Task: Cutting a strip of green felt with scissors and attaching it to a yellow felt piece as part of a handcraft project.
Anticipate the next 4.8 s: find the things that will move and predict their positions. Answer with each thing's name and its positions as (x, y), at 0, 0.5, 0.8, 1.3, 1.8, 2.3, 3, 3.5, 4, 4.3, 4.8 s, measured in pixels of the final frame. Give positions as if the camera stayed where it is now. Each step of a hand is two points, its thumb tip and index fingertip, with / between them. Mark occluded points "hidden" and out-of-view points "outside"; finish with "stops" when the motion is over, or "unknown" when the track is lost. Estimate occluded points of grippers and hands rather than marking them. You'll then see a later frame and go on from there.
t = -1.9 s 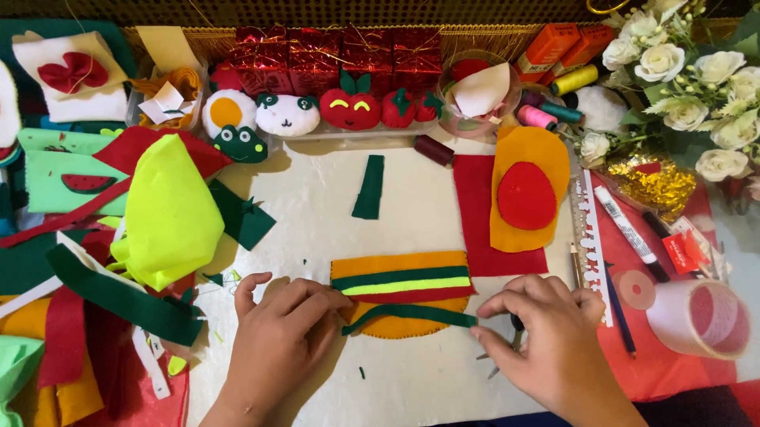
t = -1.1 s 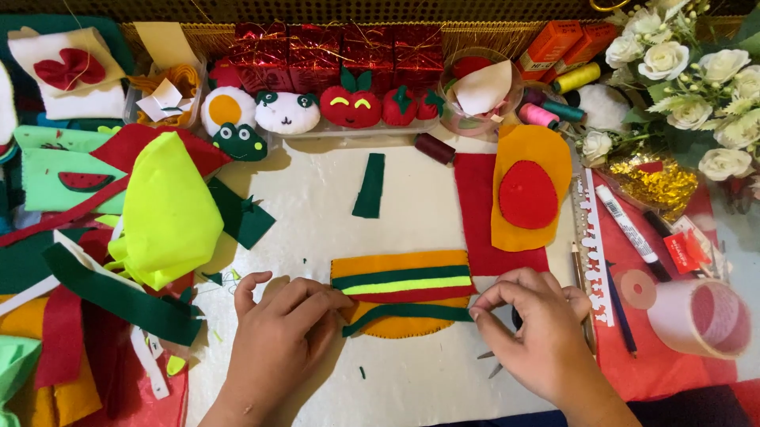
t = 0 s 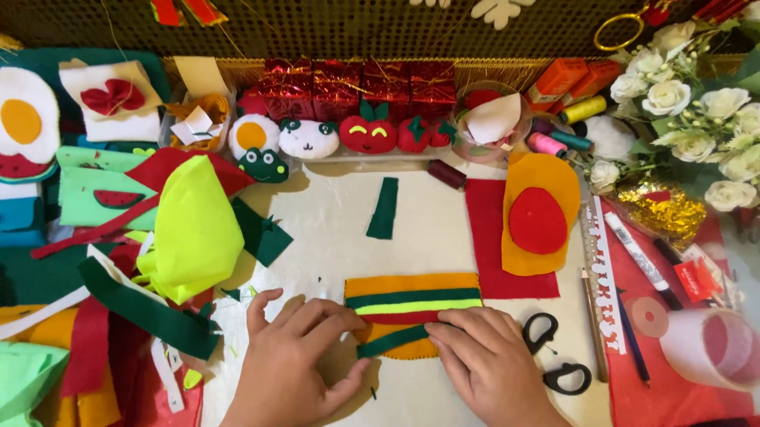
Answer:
dark green felt strip: (413, 334) (415, 336) (416, 333) (420, 333) (422, 332) (421, 332) (426, 330) stops
left hand: (371, 365)/(365, 335) (361, 353)/(356, 348) (356, 342)/(351, 337) (354, 334)/(347, 338) (356, 334)/(350, 336) (357, 337)/(351, 336) (411, 352)/(418, 345) (413, 355)/(421, 328) (413, 354)/(421, 325) (408, 357)/(420, 335) (397, 358)/(413, 324)
right hand: (435, 348)/(429, 330) (436, 349)/(430, 330) (437, 351)/(431, 329) (487, 341)/(488, 341) (493, 325)/(493, 332) (492, 326)/(494, 330) (481, 326)/(474, 325) (479, 336)/(465, 327) (483, 334)/(465, 324) (479, 337)/(458, 318) (487, 327)/(477, 319)

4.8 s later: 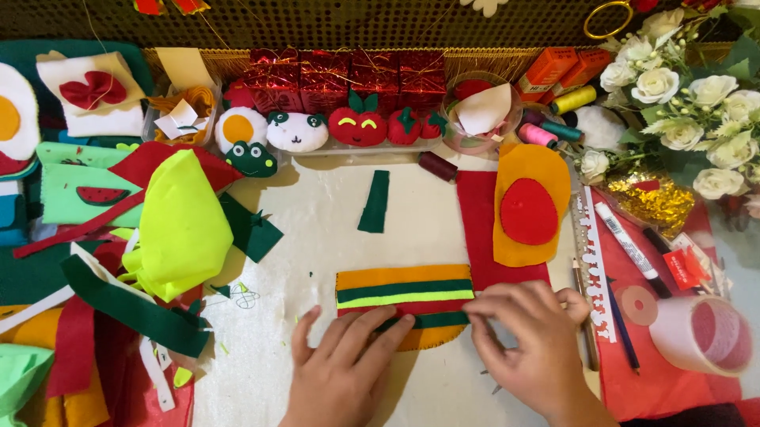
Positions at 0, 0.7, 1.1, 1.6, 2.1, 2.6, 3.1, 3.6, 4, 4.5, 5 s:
left hand: (387, 349)/(403, 314) (351, 333)/(356, 312) (343, 326)/(348, 311) (340, 359)/(361, 318) (360, 339)/(365, 318) (352, 331)/(360, 318) (354, 331)/(358, 318) (348, 333)/(357, 318) (340, 337)/(359, 312) (342, 346)/(361, 316) (348, 334)/(346, 326)
right hand: (477, 316)/(466, 308) (478, 302)/(467, 294) (477, 301)/(468, 292) (474, 310)/(464, 303) (467, 322)/(462, 309) (467, 317)/(465, 309) (467, 319)/(467, 309) (468, 314)/(463, 302) (474, 313)/(462, 297) (483, 318)/(464, 305) (473, 315)/(475, 317)

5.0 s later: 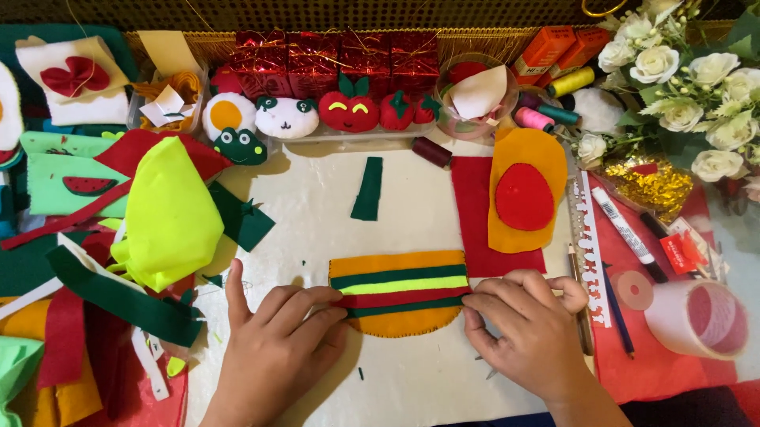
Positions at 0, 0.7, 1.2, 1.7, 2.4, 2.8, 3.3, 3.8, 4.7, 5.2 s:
neon yellow felt strip: (404, 285) (404, 285) (404, 285) (404, 285) (404, 285) (404, 285) (401, 285) (402, 286) (535, 221) (535, 221)
left hand: (341, 322)/(340, 314) (342, 322)/(339, 316) (381, 350)/(362, 292) (417, 366)/(370, 280) (331, 314)/(336, 300) (281, 294)/(279, 292) (297, 290)/(288, 260) (336, 307)/(349, 282) (323, 296)/(335, 280) (324, 305)/(330, 292)
right hand: (468, 301)/(470, 304) (468, 305)/(472, 308) (458, 324)/(460, 275) (416, 354)/(440, 268) (481, 301)/(470, 298) (507, 290)/(505, 294) (469, 287)/(478, 284) (467, 293)/(475, 291) (466, 287)/(454, 261) (475, 291)/(465, 273)

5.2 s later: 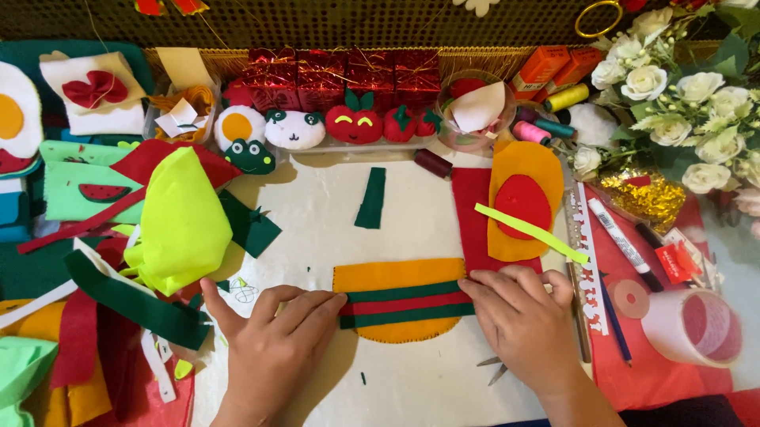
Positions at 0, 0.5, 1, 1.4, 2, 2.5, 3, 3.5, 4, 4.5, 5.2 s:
left hand: (328, 311)/(334, 297) (326, 309)/(330, 295) (403, 365)/(389, 301) (339, 316)/(339, 286) (330, 305)/(340, 294) (321, 295)/(337, 299) (317, 295)/(333, 287) (343, 314)/(354, 292) (334, 310)/(341, 291) (334, 318)/(345, 289) (357, 324)/(364, 298)
right hand: (475, 298)/(465, 281) (478, 299)/(466, 286) (444, 343)/(425, 292) (479, 307)/(471, 277) (470, 291)/(473, 290) (470, 290)/(459, 276) (466, 291)/(461, 274) (453, 301)/(447, 280) (454, 299)/(447, 280) (455, 298)/(448, 281) (450, 316)/(443, 290)

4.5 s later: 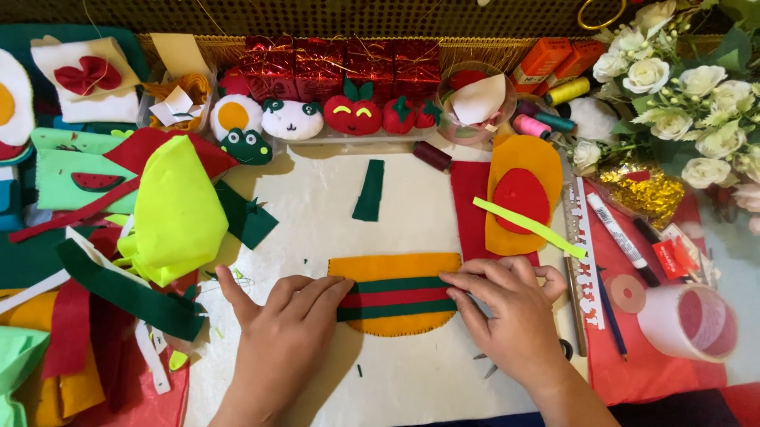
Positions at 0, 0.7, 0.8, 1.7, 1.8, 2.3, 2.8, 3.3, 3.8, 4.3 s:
left hand: (331, 311)/(341, 280) (354, 316)/(361, 290) (352, 314)/(359, 292) (333, 323)/(335, 316) (338, 326)/(326, 317) (338, 311)/(328, 313) (342, 316)/(330, 306) (343, 311)/(335, 309) (340, 314)/(333, 310) (335, 309)/(319, 275)
right hand: (452, 291)/(445, 273) (446, 308)/(440, 282) (447, 306)/(441, 282) (465, 301)/(456, 293) (473, 303)/(465, 296) (467, 306)/(477, 300) (467, 308)/(474, 298) (464, 307)/(471, 298) (464, 308)/(471, 297) (452, 299)/(449, 282)

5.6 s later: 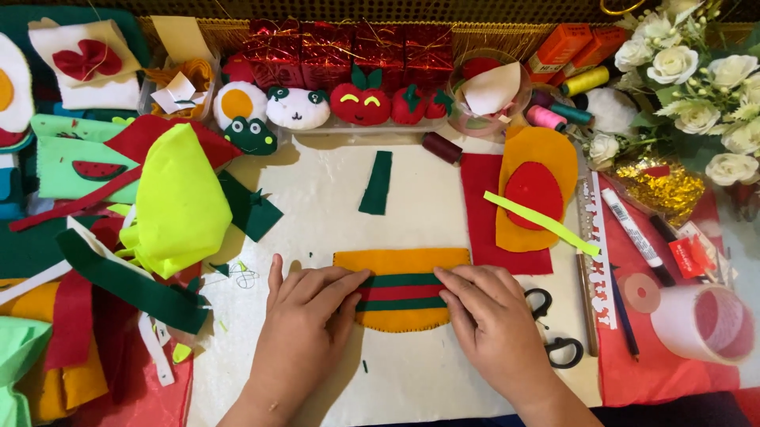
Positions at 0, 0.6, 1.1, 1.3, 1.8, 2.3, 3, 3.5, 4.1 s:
left hand: (352, 301)/(368, 276) (352, 305)/(370, 297) (354, 305)/(365, 296) (354, 311)/(370, 301) (350, 310)/(364, 289) (348, 314)/(320, 239) (337, 287)/(337, 241) (337, 318)/(366, 276) (339, 322)/(365, 285)
right hand: (445, 302)/(438, 267) (444, 307)/(430, 284) (444, 306)/(430, 283) (447, 308)/(431, 288) (448, 308)/(431, 284) (447, 309)/(430, 286) (452, 309)/(430, 286) (453, 300)/(438, 269) (467, 303)/(445, 274)

